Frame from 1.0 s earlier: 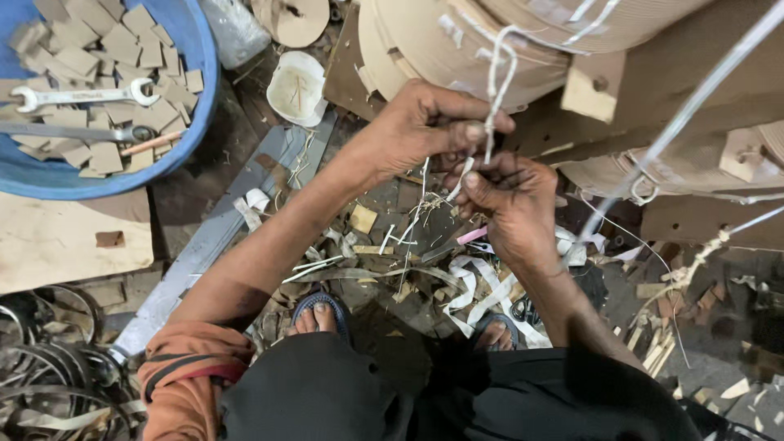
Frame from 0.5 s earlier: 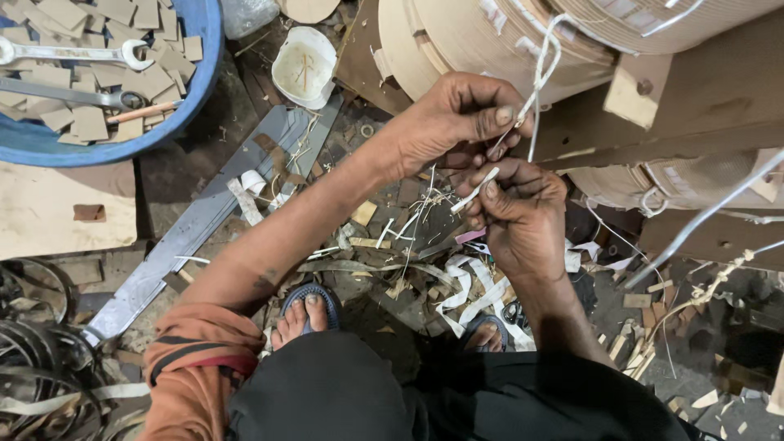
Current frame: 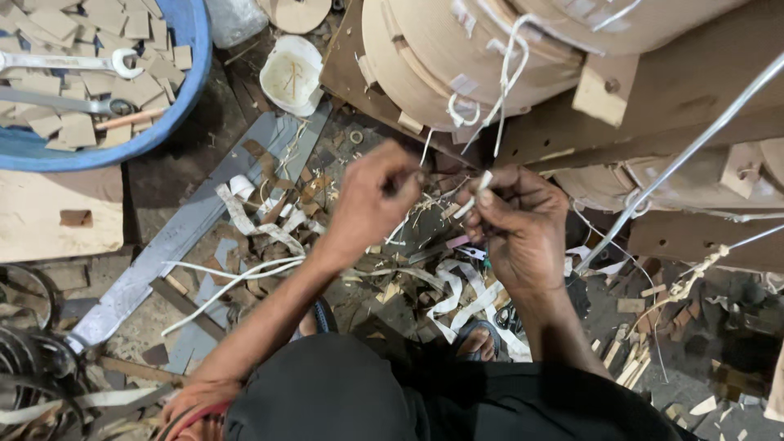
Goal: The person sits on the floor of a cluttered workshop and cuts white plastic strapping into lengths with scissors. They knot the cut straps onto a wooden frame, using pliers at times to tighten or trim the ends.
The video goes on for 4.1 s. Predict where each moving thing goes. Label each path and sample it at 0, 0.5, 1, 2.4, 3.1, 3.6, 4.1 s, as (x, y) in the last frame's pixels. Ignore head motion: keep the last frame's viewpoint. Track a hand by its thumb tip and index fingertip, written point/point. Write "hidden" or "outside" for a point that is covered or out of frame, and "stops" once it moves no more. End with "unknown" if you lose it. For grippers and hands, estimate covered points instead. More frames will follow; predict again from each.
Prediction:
twisted white wire lead: (505, 86) (510, 88) (520, 85) (515, 93) (481, 111) (457, 123) (475, 97)
short white strap piece: (474, 196) (461, 182) (464, 176) hidden hidden hidden hidden
thin white strap length: hidden hidden hidden hidden hidden (388, 238) (440, 220)
left hand: (419, 175)/(425, 168) (488, 134)/(498, 136) (486, 139)/(499, 134) (497, 88)/(507, 109) unknown
right hand: (482, 190)/(482, 185) (473, 179)/(471, 172) (480, 167)/(479, 161) (506, 115)/(483, 127) (417, 240)/(411, 226) (409, 241)/(403, 223) (445, 195)/(447, 186)

